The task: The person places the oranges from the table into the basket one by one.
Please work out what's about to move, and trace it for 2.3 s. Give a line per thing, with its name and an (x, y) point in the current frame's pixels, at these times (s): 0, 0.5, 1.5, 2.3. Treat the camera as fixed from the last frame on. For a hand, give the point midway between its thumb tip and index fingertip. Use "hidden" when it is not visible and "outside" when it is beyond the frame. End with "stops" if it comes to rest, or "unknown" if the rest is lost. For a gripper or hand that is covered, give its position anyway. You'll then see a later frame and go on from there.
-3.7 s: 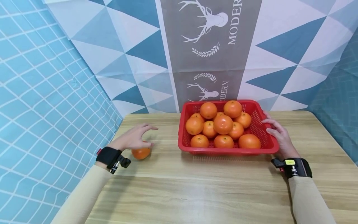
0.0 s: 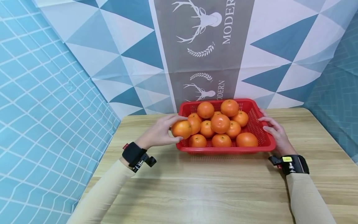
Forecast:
orange: (182, 129) (200, 131) (208, 137) (210, 138)
left hand: (182, 129) (201, 132) (210, 138) (212, 137)

